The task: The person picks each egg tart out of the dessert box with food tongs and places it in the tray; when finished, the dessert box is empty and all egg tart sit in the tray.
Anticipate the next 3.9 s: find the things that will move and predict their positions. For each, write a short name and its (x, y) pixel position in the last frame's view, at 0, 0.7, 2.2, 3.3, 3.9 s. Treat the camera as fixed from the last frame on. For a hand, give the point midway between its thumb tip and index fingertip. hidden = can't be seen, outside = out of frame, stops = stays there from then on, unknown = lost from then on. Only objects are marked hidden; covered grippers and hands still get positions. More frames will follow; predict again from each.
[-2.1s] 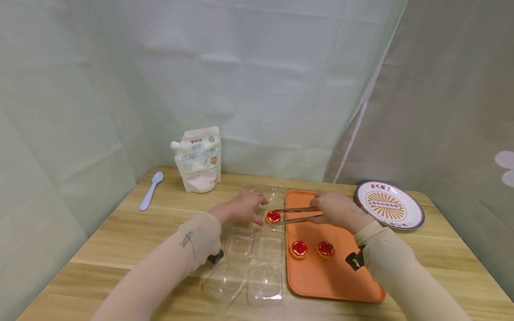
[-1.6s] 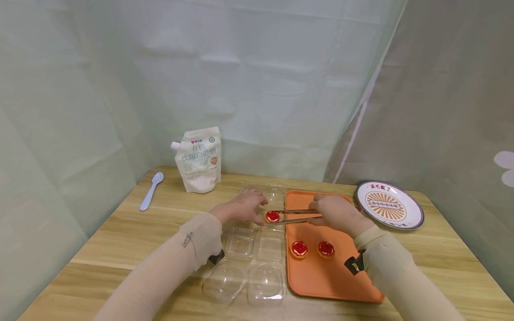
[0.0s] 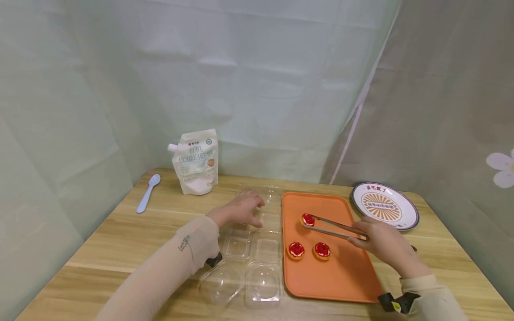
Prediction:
metal food tongs: (349, 233) (359, 243) (347, 242) (303, 224) (290, 213)
egg tart with red topping: (308, 220) (318, 232) stops
left hand: (254, 217) (255, 217) (239, 206) (228, 214) (228, 215)
right hand: (343, 237) (353, 249) (342, 248) (298, 229) (281, 217)

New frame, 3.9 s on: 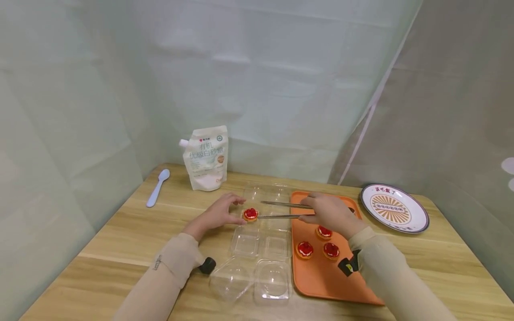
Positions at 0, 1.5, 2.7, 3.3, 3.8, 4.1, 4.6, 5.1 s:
metal food tongs: (300, 211) (286, 210) (306, 212) (322, 217) (337, 227) (343, 234) (349, 241) (349, 245)
egg tart with red topping: (251, 215) (250, 214) (266, 206) (279, 207) (293, 213) (298, 219) (304, 227) (303, 231)
right hand: (291, 215) (280, 215) (300, 216) (316, 221) (330, 231) (337, 237) (342, 246) (342, 248)

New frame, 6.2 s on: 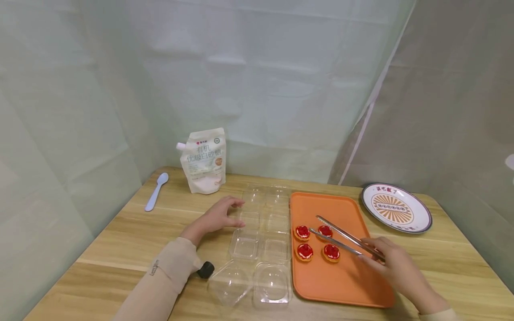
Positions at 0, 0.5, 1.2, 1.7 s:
metal food tongs: (357, 247) (369, 245) (395, 246) (406, 250)
right hand: (352, 250) (366, 250) (392, 254) (406, 257)

